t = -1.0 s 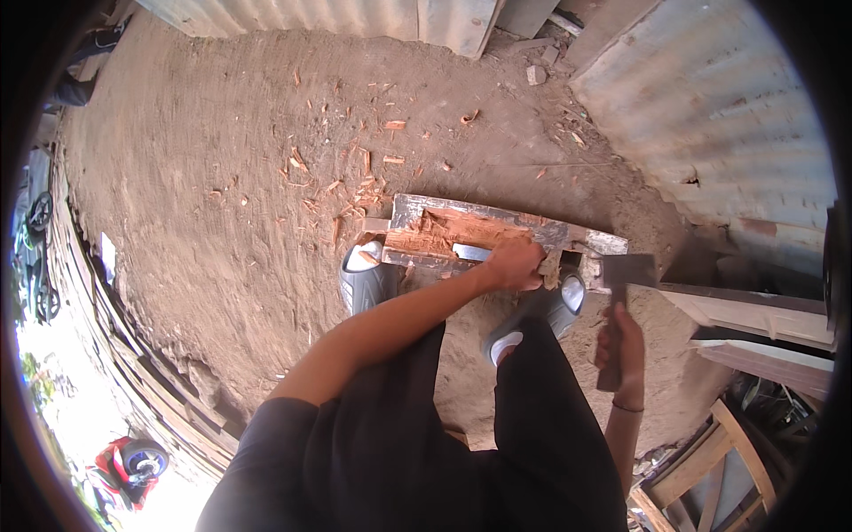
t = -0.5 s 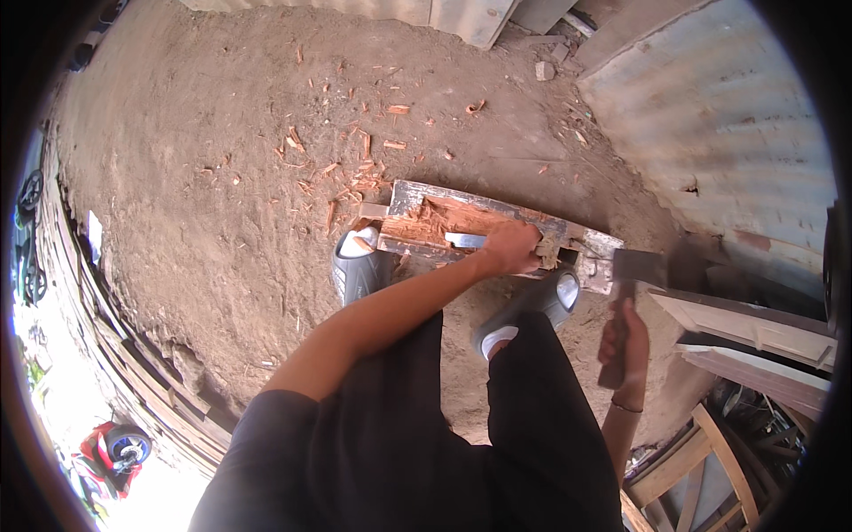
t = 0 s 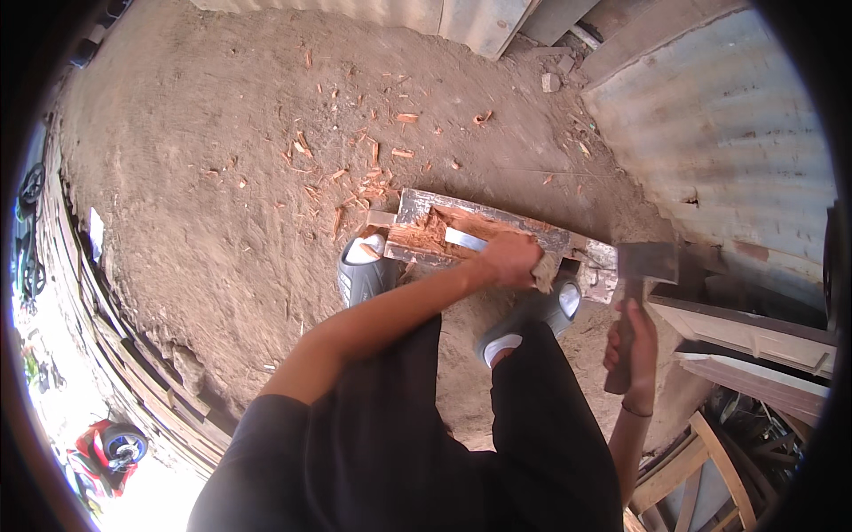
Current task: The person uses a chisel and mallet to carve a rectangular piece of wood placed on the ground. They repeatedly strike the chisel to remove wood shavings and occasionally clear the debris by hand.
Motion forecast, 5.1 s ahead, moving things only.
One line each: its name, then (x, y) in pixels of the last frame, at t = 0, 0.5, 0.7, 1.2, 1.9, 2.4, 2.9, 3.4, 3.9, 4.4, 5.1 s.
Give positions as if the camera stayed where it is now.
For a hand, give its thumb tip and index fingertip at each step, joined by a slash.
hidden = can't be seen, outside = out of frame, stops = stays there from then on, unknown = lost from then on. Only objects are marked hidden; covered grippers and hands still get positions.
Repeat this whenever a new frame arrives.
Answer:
steel chisel with frayed wooden handle: (501, 255) (524, 273) (518, 273) (525, 272) (520, 270) (512, 270) (499, 267) (492, 261) (478, 258) (458, 261) (336, 228)
dark hatchet with wooden handle: (634, 295) (613, 317) (616, 318) (625, 315) (646, 326) (591, 303) (577, 314) (586, 304) (583, 312) (674, 387) (623, 367)
left hand: (529, 282)/(526, 262) (547, 297)/(548, 282) (540, 296)/(542, 282) (547, 290)/(546, 278) (544, 289)/(541, 277) (537, 292)/(535, 281) (525, 284)/(522, 272) (518, 276)/(513, 264) (514, 281)/(510, 266) (489, 287)/(484, 271) (360, 222)/(360, 217)
right hand: (633, 300)/(618, 310) (619, 321)/(599, 327) (623, 322)/(603, 329) (633, 319)/(612, 325) (653, 331)/(633, 336) (591, 311)/(580, 320) (576, 325)/(565, 331) (583, 316)/(572, 321) (581, 327)/(571, 330) (679, 400)/(660, 388) (621, 382)/(606, 369)

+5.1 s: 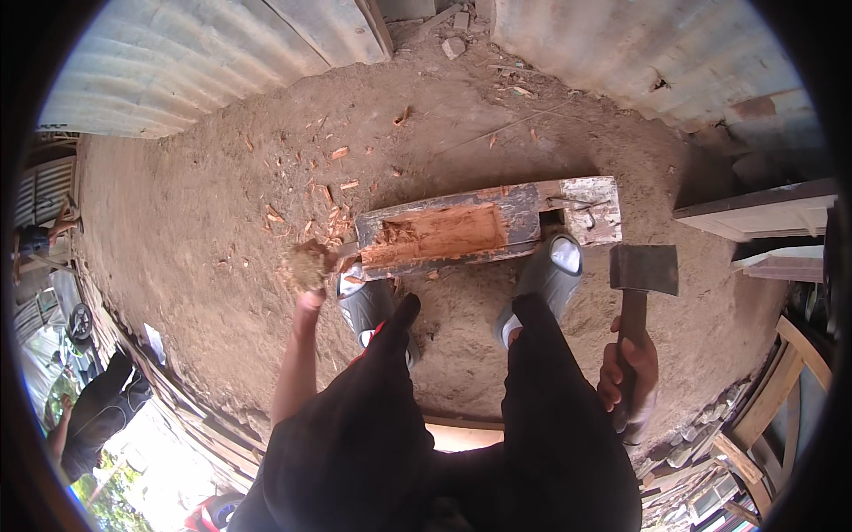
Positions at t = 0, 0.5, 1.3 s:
steel chisel with frayed wooden handle: (313, 273) (340, 268) (336, 204)
dark hatchet with wooden handle: (634, 317) (623, 294) (628, 239)
left hand: (328, 261)/(333, 256) (360, 257)/(354, 250) (350, 202)/(349, 204)
right hand: (632, 337)/(616, 324) (601, 320)/(605, 301) (613, 245)/(629, 241)

